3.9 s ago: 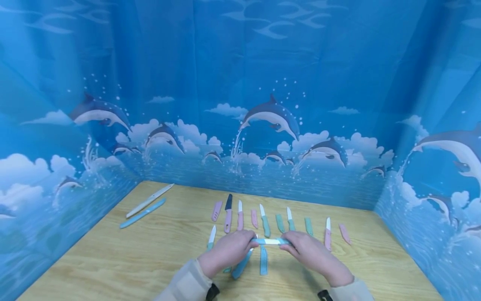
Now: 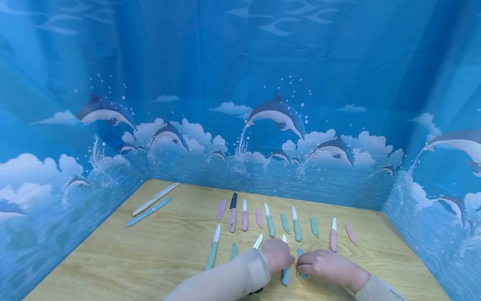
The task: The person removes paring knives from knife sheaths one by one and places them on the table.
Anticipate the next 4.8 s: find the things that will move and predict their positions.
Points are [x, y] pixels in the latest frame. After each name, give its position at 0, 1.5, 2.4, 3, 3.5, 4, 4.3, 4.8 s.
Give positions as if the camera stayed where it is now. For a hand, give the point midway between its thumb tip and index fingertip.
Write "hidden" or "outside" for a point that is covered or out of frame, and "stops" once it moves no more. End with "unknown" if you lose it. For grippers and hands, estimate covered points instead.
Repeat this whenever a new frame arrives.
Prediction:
blue paring knife: [146, 213] [146, 213] [151, 216] [160, 213] [195, 205] [235, 219] [250, 231] [269, 243]
blue knife sheath: [161, 204] [161, 204] [163, 208] [171, 206] [211, 198] [253, 215] [269, 228] [283, 244]
right hand: [301, 274] [299, 272] [298, 270] [295, 241] [288, 236] [286, 236] [284, 237] [279, 239]

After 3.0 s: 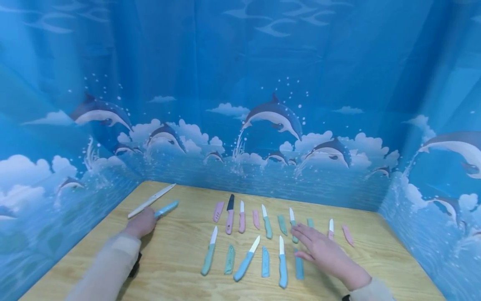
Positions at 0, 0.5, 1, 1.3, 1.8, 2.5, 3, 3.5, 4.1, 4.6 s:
blue paring knife: [156, 215] [192, 207] [233, 221] [247, 233] [267, 245] [269, 248] stops
blue knife sheath: [168, 208] [208, 200] [250, 217] [266, 229] [281, 246] [283, 249] [283, 250] [284, 250] [287, 249] [289, 249]
left hand: [154, 216] [192, 212] [233, 228] [248, 237] [268, 249] [271, 251] stops
right hand: [293, 243] [286, 238] [284, 238] [281, 239] [276, 241] [275, 248] [278, 250] [279, 249] stops

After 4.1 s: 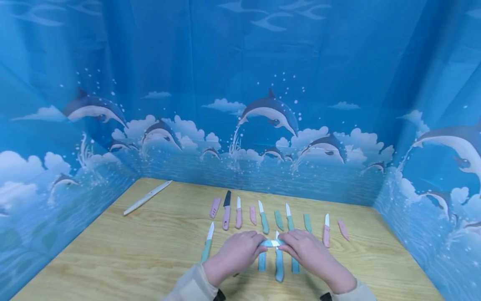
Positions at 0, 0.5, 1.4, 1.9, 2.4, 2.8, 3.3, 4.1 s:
blue knife sheath: [283, 243] [285, 243] [288, 242] [290, 242] stops
right hand: [276, 244] [279, 244] [282, 244] [283, 244] stops

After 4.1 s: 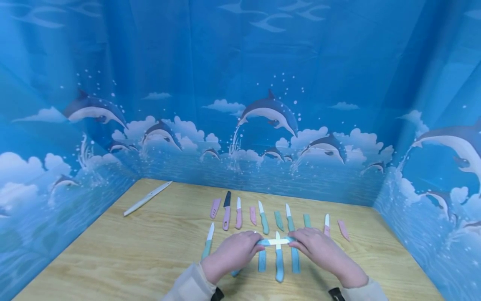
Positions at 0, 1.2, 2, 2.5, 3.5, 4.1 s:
blue paring knife: [265, 242] [260, 236] [299, 256] [308, 259] stops
blue knife sheath: [293, 241] [311, 234] [326, 267] [322, 262] [325, 264] [326, 265]
left hand: [263, 248] [260, 243] [304, 258] [311, 261] [312, 259] [262, 197]
right hand: [286, 243] [306, 236] [324, 270] [322, 281] stops

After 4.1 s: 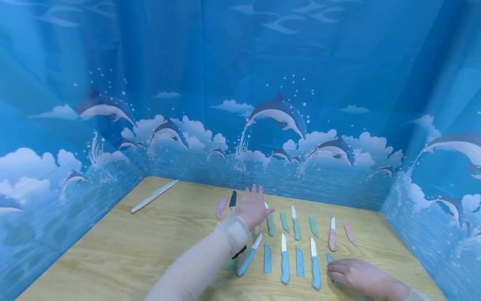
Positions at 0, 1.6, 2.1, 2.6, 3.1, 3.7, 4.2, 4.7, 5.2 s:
white-handled paring knife: [150, 200] hidden hidden [163, 191] [208, 190] [258, 221] [267, 232] [270, 236] [270, 238]
white knife sheath: [167, 187] hidden hidden [179, 181] [227, 181] [278, 217] [282, 230] [285, 236] [285, 237]
right hand: [330, 283] [331, 280] [332, 269] [318, 234] [295, 221] [286, 224] [279, 232] [280, 237] [280, 239]

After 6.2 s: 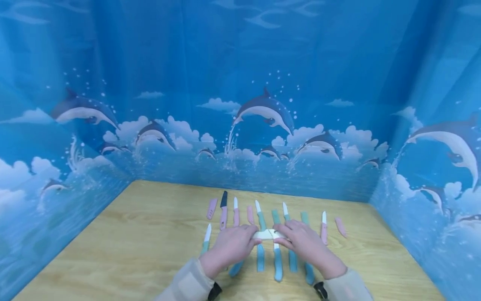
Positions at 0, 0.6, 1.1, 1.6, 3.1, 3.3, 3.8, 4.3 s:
white-handled paring knife: [260, 235] [261, 236] [260, 233] [259, 233] [258, 232] [257, 232] [252, 229] [195, 216]
white knife sheath: [276, 234] [277, 234] [285, 232] [286, 232] [291, 230] [291, 229] [298, 226] [277, 215]
left hand: [260, 239] [260, 240] [255, 238] [254, 239] [251, 237] [251, 237] [244, 236] [189, 226]
right hand: [272, 235] [273, 236] [280, 234] [281, 233] [286, 232] [286, 232] [292, 227] [274, 216]

